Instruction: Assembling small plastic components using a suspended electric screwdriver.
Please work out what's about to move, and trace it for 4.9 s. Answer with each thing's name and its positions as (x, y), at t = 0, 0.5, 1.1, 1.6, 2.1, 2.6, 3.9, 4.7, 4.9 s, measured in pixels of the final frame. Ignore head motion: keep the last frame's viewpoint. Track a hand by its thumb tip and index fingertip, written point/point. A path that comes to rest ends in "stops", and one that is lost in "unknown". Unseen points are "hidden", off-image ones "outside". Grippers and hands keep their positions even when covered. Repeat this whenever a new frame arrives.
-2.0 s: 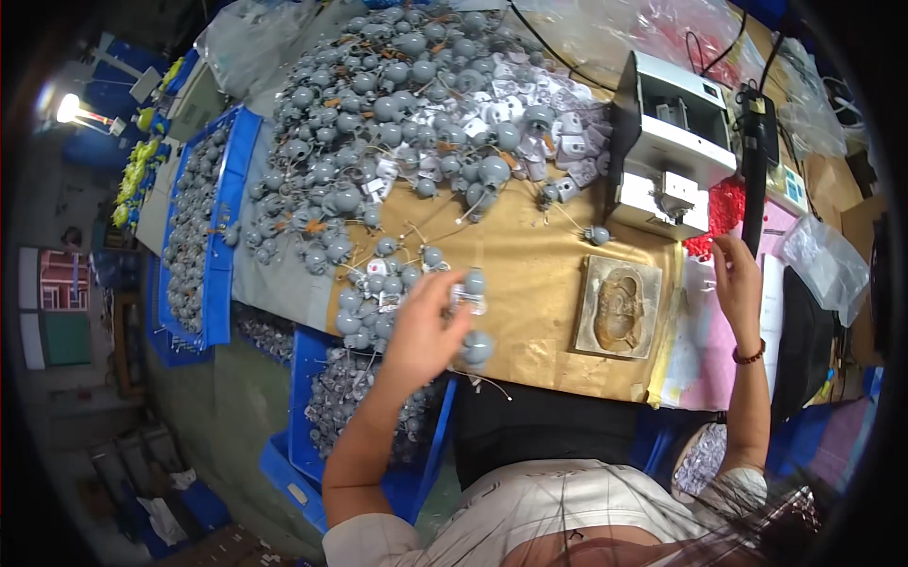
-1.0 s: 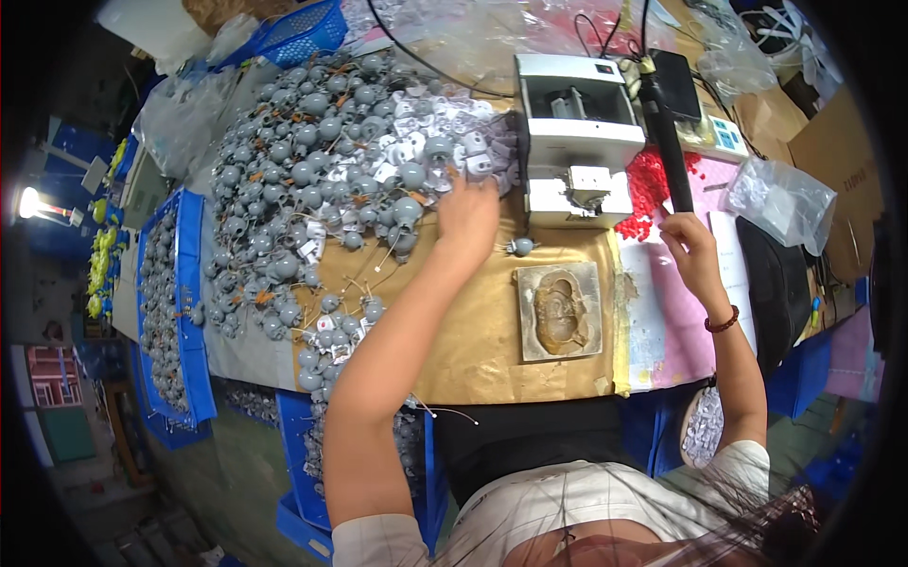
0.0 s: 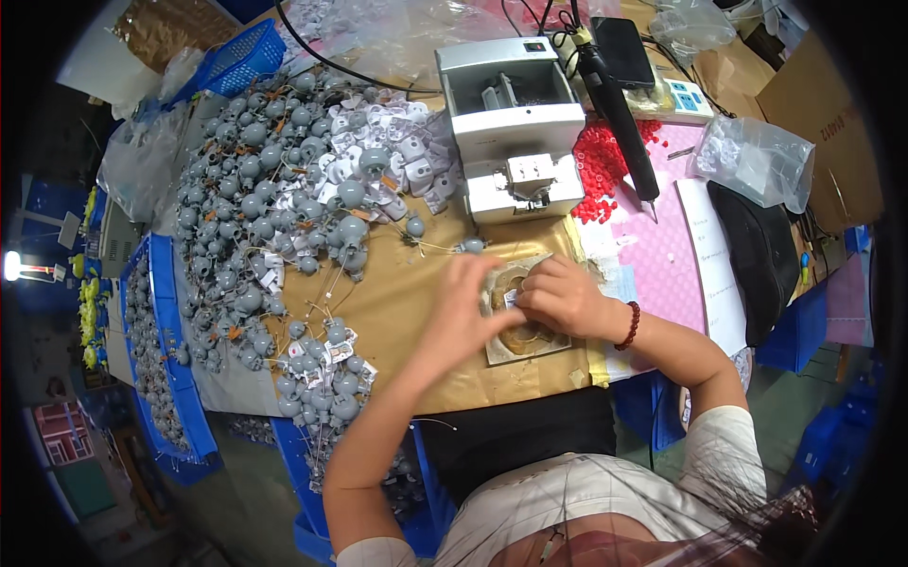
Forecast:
small red plastic insert: (537, 284) (512, 306) (512, 306) hidden hidden hidden hidden hidden hidden
wired pair of gray plastic balls: (373, 162) (378, 167) (483, 370) (496, 324) (495, 325) (497, 325) (501, 312) (519, 285) (520, 288)
left hand: (498, 294)/(492, 265) (386, 172)/(381, 148) (502, 373)/(498, 347) (513, 332)/(491, 308) (511, 332)/(491, 305) (508, 326)/(494, 305) (503, 328)/(516, 308) (517, 314)/(514, 287) (520, 313)/(516, 286)
right hand: (524, 313)/(527, 301) (525, 314)/(519, 287) (522, 357)/(493, 345) (536, 325)/(516, 303) (541, 325)/(519, 308) (540, 333)/(534, 320) (559, 281)/(546, 257) (525, 302)/(528, 264) (601, 184)/(618, 145)

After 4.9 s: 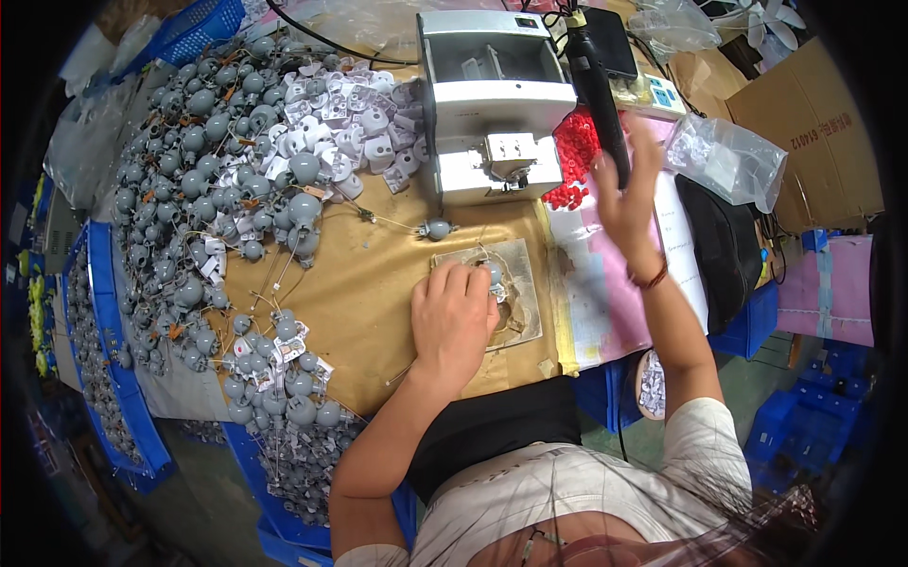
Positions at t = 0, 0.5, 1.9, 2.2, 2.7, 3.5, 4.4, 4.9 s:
black electric screwdriver: (596, 99) (714, 104) (610, 232) (610, 230) (614, 301) (643, 96) (647, 112) (647, 112)
white plastic shell: (498, 292) (498, 292) (498, 292) (498, 292) (498, 292) (498, 292) (479, 309) hidden
left hand: (490, 302)/(487, 273) (488, 304)/(485, 276) (490, 299)/(487, 277) (489, 298)/(489, 275) (494, 303)/(487, 281) (485, 307)/(482, 282) (480, 308)/(465, 280) (350, 297)/(347, 274)
right hand: (582, 170)/(606, 132) (611, 123)/(645, 68) (488, 292)/(494, 251) (487, 295)/(488, 267) (504, 310)/(508, 267) (622, 146)/(631, 116) (475, 248)/(468, 227) (612, 186)/(605, 168)

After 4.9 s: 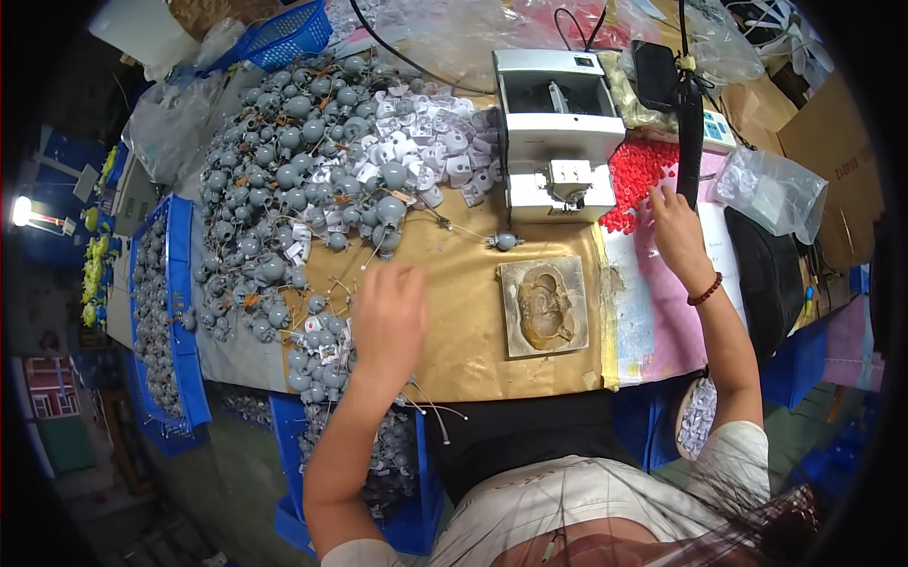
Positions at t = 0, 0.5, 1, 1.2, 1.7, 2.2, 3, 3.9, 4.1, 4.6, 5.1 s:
white plastic shell: hidden (481, 206) (544, 299) stops
small red plastic insert: hidden hidden hidden (632, 210) (591, 254) (543, 303) hidden hidden hidden hidden hidden
wired pair of gray plastic balls: (393, 174) (393, 174) (393, 174) (399, 174) (261, 73) (348, 132) (466, 343) (511, 325) (530, 310) (575, 270) (549, 290)
left hand: (420, 290)/(420, 270) (488, 230)/(484, 207) (500, 256)/(499, 220) (399, 186)/(394, 152) (309, 92)/(284, 68) (360, 147)/(355, 109) (490, 346)/(488, 327) (523, 348)/(531, 316) (535, 345)/(543, 304) (534, 338)/(545, 305) (532, 335)/(540, 311)
right hand: (663, 216)/(657, 198) (654, 210)/(652, 205) (653, 206)/(650, 197) (637, 225)/(631, 207) (548, 317)/(547, 305) (558, 303)/(556, 281) (556, 321)/(537, 301) (560, 334)/(557, 319) (575, 325)/(560, 307) (573, 289)/(569, 256) (555, 312)/(540, 275)

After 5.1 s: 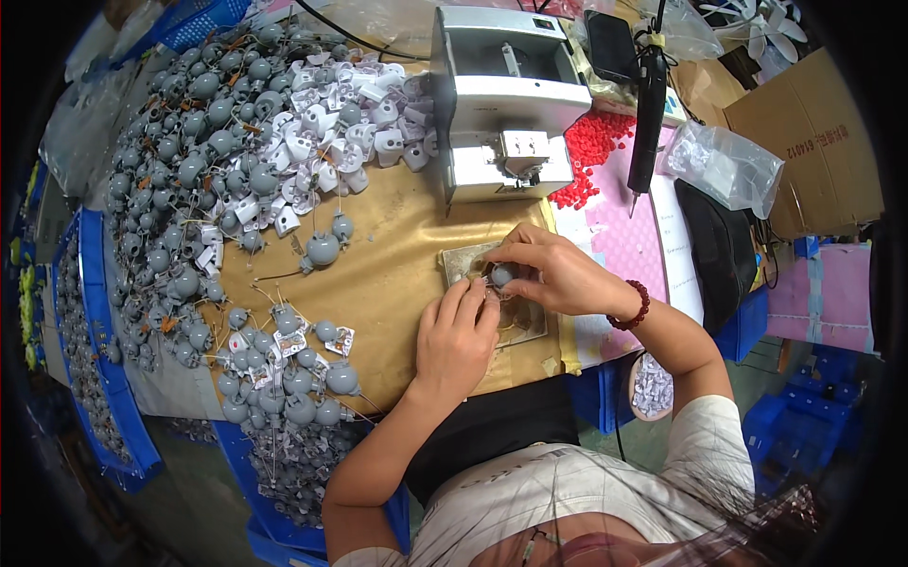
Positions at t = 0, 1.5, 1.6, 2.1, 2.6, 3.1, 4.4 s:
black electric screwdriver: (648, 120) (693, 78) (677, 74) (573, 78) (620, 200) (626, 275) (650, 118)
left hand: (484, 326)/(491, 300) (492, 299)/(490, 271) (491, 299)/(490, 271) (492, 298)/(490, 272) (492, 298)/(490, 277) (493, 293)/(493, 276) (490, 301)/(487, 280)
right hand: (508, 299)/(488, 260) (575, 104)/(606, 58) (558, 103)/(579, 68) (499, 139)/(528, 81) (505, 261)/(532, 212) (500, 295)/(508, 272) (509, 242)/(504, 222)

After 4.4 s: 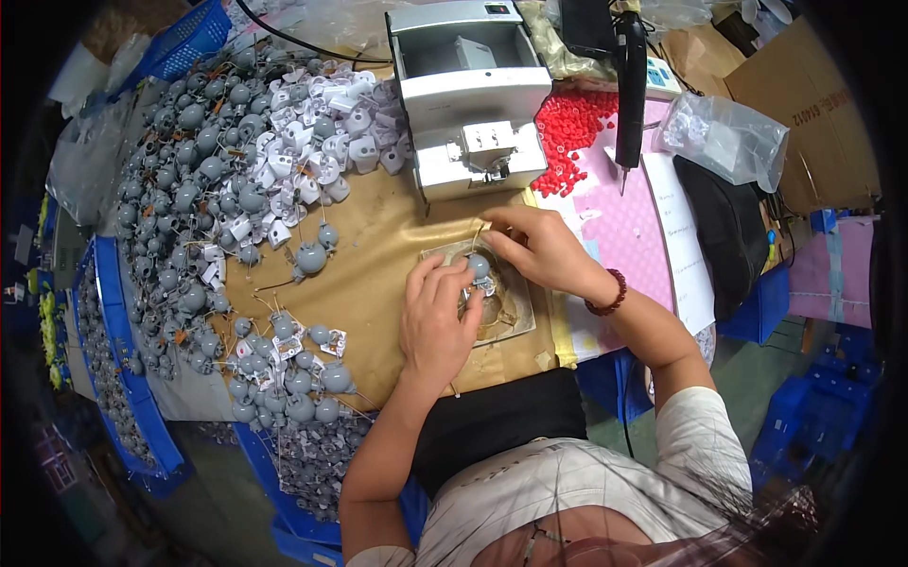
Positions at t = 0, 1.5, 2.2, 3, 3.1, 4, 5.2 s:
wired pair of gray plastic balls: (311, 258) (311, 258) (311, 258) (311, 258) (311, 258) (286, 236) (464, 359)
left hand: (475, 297)/(469, 277) (299, 381)/(287, 373) (349, 197)/(341, 181) (452, 284)/(462, 274) (463, 306)/(470, 291) (297, 249)/(281, 211) (481, 362)/(472, 340)
right hand: (490, 237)/(485, 216) (638, 115)/(634, 103) (661, 111)/(653, 103) (515, 251)/(511, 238) (519, 255)/(514, 242) (487, 302)/(480, 287) (502, 297)/(483, 284)

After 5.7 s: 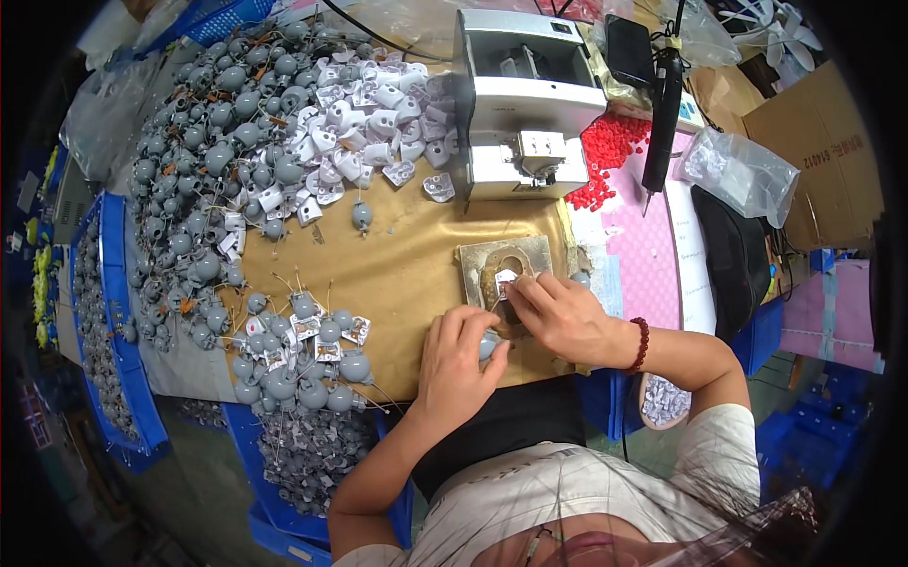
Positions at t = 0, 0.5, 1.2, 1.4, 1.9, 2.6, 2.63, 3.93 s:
black electric screwdriver: (663, 120) (663, 120) (663, 120) (663, 120) (663, 120) (666, 116) (668, 116) (636, 182)
wired pair of gray plastic balls: (487, 343) (568, 281) (519, 274) (515, 267) (515, 271) (512, 271) (515, 271) hidden
left hand: (498, 347)/(494, 319) (491, 321)/(509, 288) (490, 320)/(506, 295) (493, 321)/(506, 296) (493, 319)/(506, 298) (504, 297)/(508, 263) stops
right hand: (533, 321)/(516, 290) (584, 293)/(565, 264) (524, 295)/(518, 259) (521, 283)/(522, 247) (526, 285)/(527, 258) (652, 123)/(685, 97) (653, 124)/(681, 100) (526, 244)/(552, 179)

